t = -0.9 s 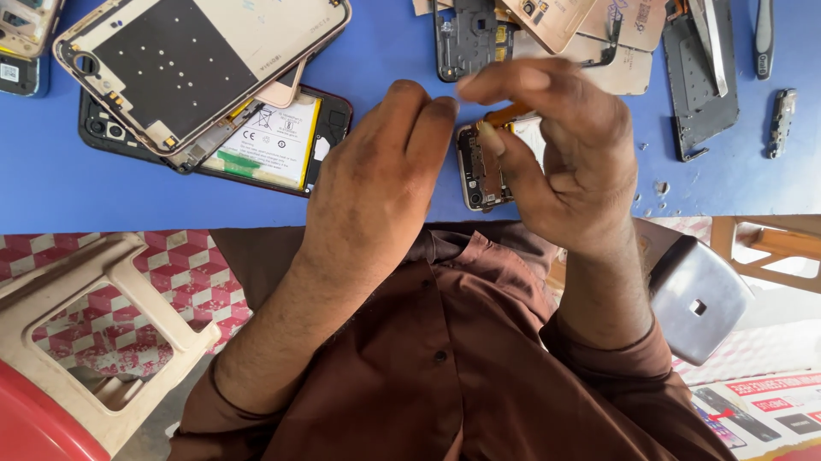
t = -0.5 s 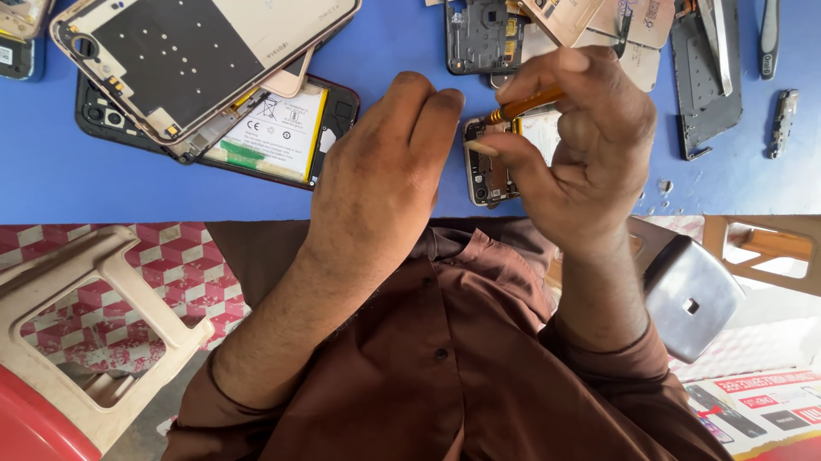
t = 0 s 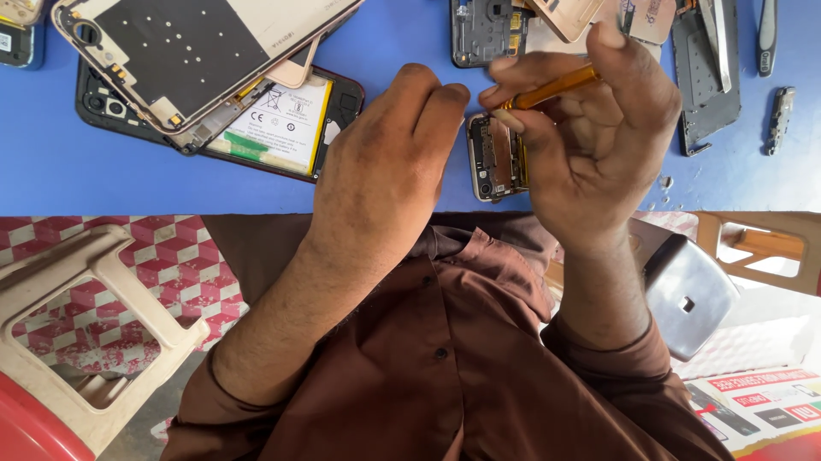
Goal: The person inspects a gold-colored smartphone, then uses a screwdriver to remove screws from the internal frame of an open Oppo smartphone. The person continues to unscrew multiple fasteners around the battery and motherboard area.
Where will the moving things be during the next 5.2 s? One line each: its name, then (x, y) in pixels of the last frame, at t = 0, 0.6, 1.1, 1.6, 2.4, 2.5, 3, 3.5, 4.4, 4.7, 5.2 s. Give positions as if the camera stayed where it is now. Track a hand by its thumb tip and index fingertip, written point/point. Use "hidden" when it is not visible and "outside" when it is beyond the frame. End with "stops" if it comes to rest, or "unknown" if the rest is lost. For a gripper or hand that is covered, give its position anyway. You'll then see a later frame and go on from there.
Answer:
orange precision screwdriver: (549, 90) (565, 94) (594, 94) (766, 137) outside (814, 148) (782, 162) (694, 182) (680, 145) (678, 142) (664, 139)
open Oppo smartphone with exposed battery: (516, 154) (516, 154) (539, 151) (546, 141) (546, 141) (546, 141) (582, 151) (544, 151) stops
left hand: (439, 130)/(452, 97) (447, 128)/(464, 105) (488, 135)/(476, 109) (533, 140)/(533, 130) (671, 144)/(687, 139) (692, 148)/(713, 138) (582, 188)/(610, 124) (502, 224)/(493, 122) (492, 223)/(506, 158) (500, 212)/(500, 187) (511, 203)/(505, 183)
right hand: (499, 105)/(609, 34) (530, 103)/(648, 52) (559, 101)/(726, 54) (731, 133)/outside outside outside/(796, 174) (791, 164)/(766, 173) (691, 180)/(670, 171) (656, 134)/(680, 134) (664, 133)/(680, 128) (646, 133)/(729, 113)

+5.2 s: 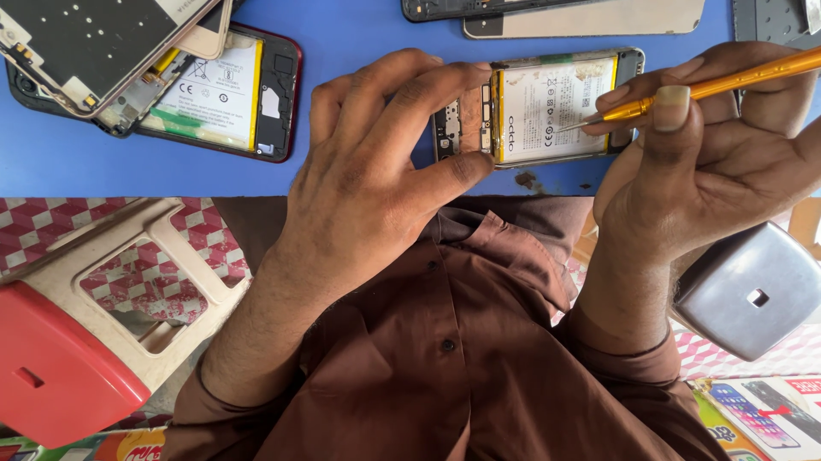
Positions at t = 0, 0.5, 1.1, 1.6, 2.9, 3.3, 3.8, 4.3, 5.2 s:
orange precision screwdriver: (703, 90) (701, 88) (696, 88) (646, 47) (583, 62) (573, 58) (560, 60) (561, 65) (558, 68)
open Oppo smartphone with exposed battery: (539, 111) (538, 112) (535, 113) (525, 113) (521, 119) (529, 118) (533, 120) stops
left hand: (489, 175)/(481, 150) (477, 186)/(467, 150) (460, 198)/(468, 84) (455, 195)/(451, 69) (389, 132)/(406, 111) (401, 140)/(418, 111) (405, 137)/(415, 99) (393, 142)/(414, 108) (409, 154)/(426, 107)
right hand: (676, 82)/(806, 48) (675, 85)/(808, 57) (645, 97)/(815, 59) (594, 53)/(756, 19) (598, 36)/(573, 111) (589, 34)/(560, 57) (588, 41)/(559, 57) (585, 49)/(554, 90) (594, 64)/(554, 85)

